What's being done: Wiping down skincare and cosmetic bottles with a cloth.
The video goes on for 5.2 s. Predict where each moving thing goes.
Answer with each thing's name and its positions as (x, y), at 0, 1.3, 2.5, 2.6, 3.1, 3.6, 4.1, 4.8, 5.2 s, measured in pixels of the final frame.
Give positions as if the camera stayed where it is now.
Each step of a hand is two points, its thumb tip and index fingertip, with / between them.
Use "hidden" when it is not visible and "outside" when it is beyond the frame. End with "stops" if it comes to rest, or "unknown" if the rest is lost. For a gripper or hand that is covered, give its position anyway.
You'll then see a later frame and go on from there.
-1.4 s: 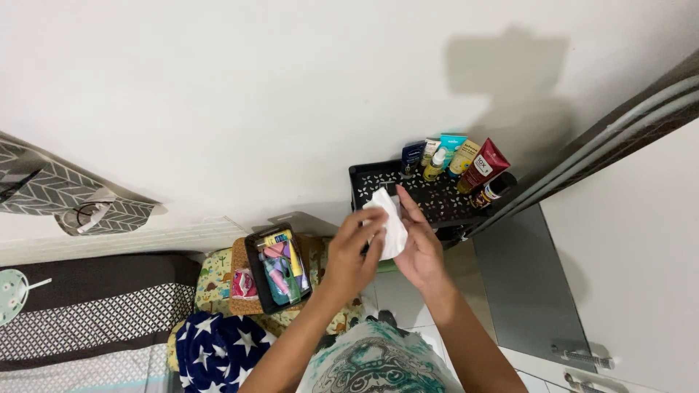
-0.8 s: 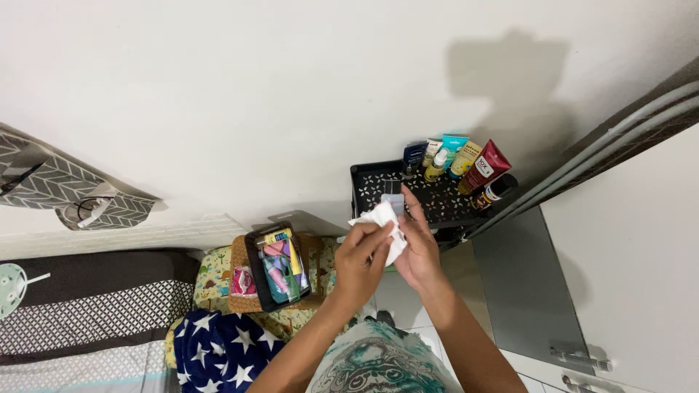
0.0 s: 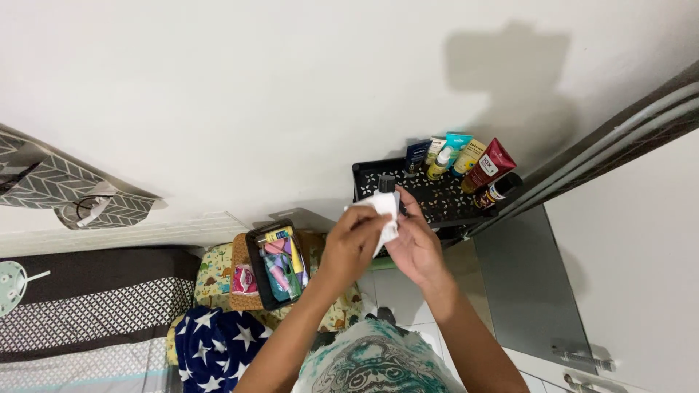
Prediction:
white wiping cloth: (381, 213) (389, 191) (380, 199) (380, 189) (386, 203) (384, 182) (380, 170) (379, 179) (384, 191)
small pale blue bottle with black cap: (388, 203) (386, 174) (381, 177) (379, 176) (383, 180) (386, 179) (389, 179) (388, 176) (384, 171)
left hand: (377, 229)/(388, 217) (386, 203)/(394, 192) (383, 217)/(392, 207) (377, 207)/(388, 197) (387, 220)/(396, 207) (380, 200)/(390, 183) (376, 182)/(383, 165) (374, 184)/(384, 167) (381, 205)/(392, 193)
right hand: (400, 218)/(395, 188) (400, 182)/(392, 154) (397, 181)/(385, 154) (395, 184)/(382, 159) (400, 179)/(384, 157) (405, 177)/(391, 158) (403, 179)/(394, 153) (401, 180)/(394, 151) (396, 181)/(388, 160)

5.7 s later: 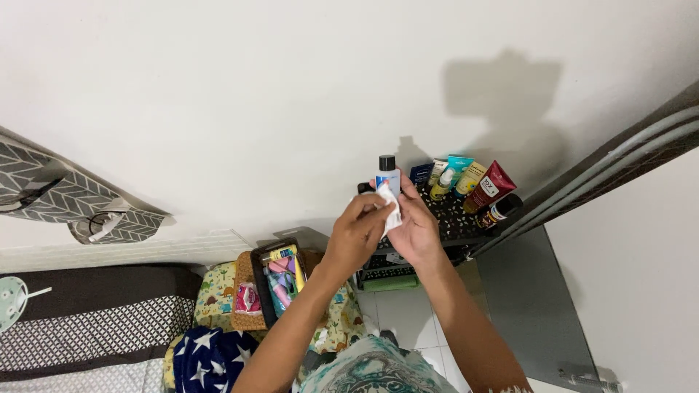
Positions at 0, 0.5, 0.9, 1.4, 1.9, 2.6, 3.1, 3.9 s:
white wiping cloth: (389, 207) (388, 187) (395, 210) (396, 222) (390, 194) (386, 199) (385, 189) (390, 191)
small pale blue bottle with black cap: (388, 186) (387, 195) (385, 193) (385, 197) (384, 202) (378, 194) (381, 202) (385, 202)
left hand: (382, 220)/(392, 207) (384, 197)/(390, 178) (387, 223)/(395, 210) (391, 233)/(395, 222) (385, 208)/(388, 191) (382, 210)/(386, 195) (377, 202)/(383, 185) (383, 204)/(390, 188)

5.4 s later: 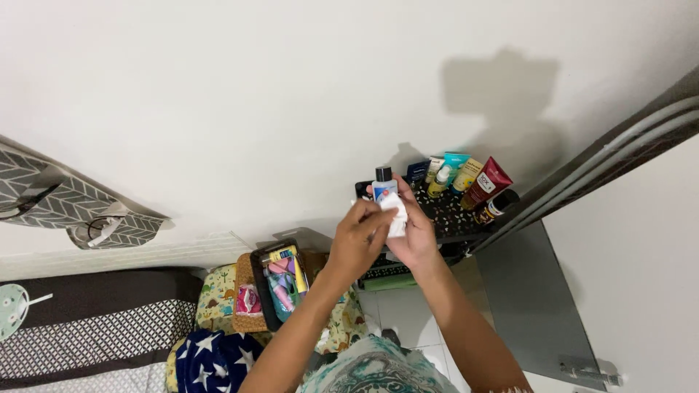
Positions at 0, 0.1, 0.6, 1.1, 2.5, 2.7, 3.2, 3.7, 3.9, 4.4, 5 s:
white wiping cloth: (393, 213) (396, 220) (409, 206) (420, 195) (402, 202) (401, 222) (384, 202) (382, 205) (384, 203) (389, 207) (392, 218)
small pale blue bottle with black cap: (386, 195) (387, 197) (397, 195) (412, 214) (398, 213) (387, 204) (383, 213) (379, 210) (382, 213) (383, 207) (384, 204)
left hand: (386, 224)/(395, 212) (389, 231)/(395, 220) (403, 218)/(411, 204) (411, 205)/(418, 190) (395, 213)/(401, 197) (392, 232)/(401, 219) (376, 212)/(383, 197) (374, 217)/(381, 203) (375, 214)/(384, 199) (379, 217)/(388, 204) (383, 228)/(392, 216)
right hand: (401, 198)/(391, 176) (403, 202)/(394, 177) (415, 202)/(406, 176) (426, 215)/(421, 191) (416, 210)/(405, 184) (407, 212)/(394, 184) (399, 214)/(387, 185) (391, 222)/(381, 192) (395, 216)/(385, 193) (395, 216)/(390, 184) (399, 208)/(387, 185)

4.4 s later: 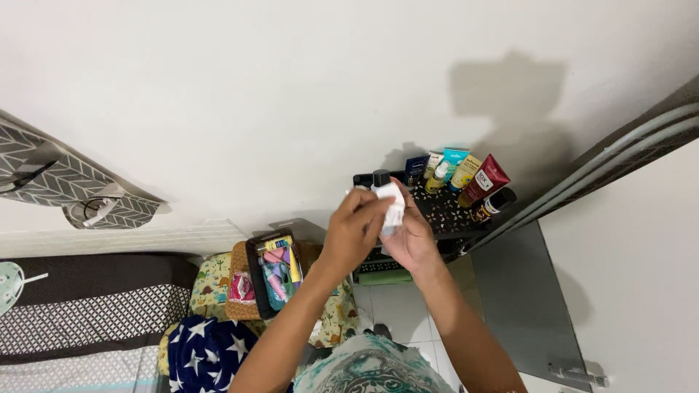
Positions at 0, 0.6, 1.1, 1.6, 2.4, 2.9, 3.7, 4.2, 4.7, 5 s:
white wiping cloth: (391, 203) (394, 215) (394, 226) (391, 206) (391, 216) (386, 191) (394, 204) (387, 194) (398, 223) (393, 191)
left hand: (381, 213)/(390, 201) (384, 224)/(394, 213) (385, 236)/(395, 225) (381, 217)/(391, 204) (382, 228)/(393, 215) (376, 202)/(385, 189) (385, 217)/(395, 204) (375, 206)/(384, 192) (385, 234)/(399, 224) (380, 204)/(392, 188)

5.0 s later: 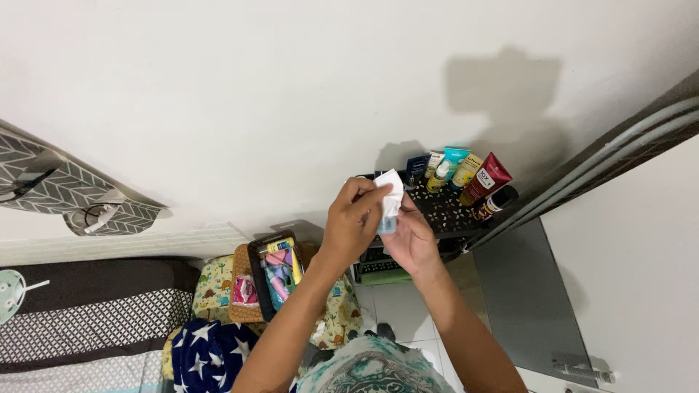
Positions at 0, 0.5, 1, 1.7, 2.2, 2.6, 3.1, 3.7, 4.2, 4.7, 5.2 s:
white wiping cloth: (390, 191) (397, 221) (395, 219) (396, 228) (388, 197) (394, 230) (390, 227) (388, 212) (380, 194) (385, 210) (388, 224)
left hand: (378, 204)/(389, 188) (385, 232)/(395, 221) (385, 233)/(395, 220) (388, 244)/(400, 230) (379, 212)/(389, 197) (385, 244)/(395, 231) (380, 243)/(393, 229) (379, 227)/(389, 214) (370, 207)/(379, 193) (377, 223)/(385, 213) (382, 237)/(389, 226)

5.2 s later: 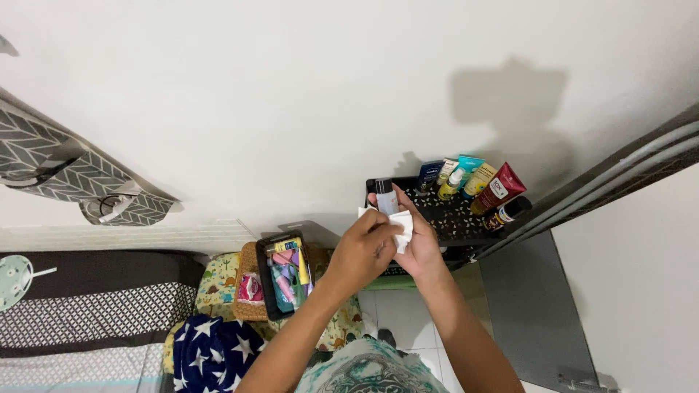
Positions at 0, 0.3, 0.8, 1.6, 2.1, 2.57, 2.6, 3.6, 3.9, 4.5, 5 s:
white wiping cloth: (399, 227) (387, 196) (395, 220) (390, 208) (397, 227) (395, 203) (397, 209) (400, 225) (395, 201) (392, 196) (397, 220)
left hand: (392, 240)/(399, 229) (378, 211)/(385, 193) (388, 234)/(396, 221) (381, 222)/(389, 207) (388, 238)/(395, 227) (385, 212)/(391, 198) (386, 216)/(392, 201) (393, 233)/(398, 220) (385, 208)/(392, 195) (382, 205)/(388, 191) (390, 225)/(392, 217)

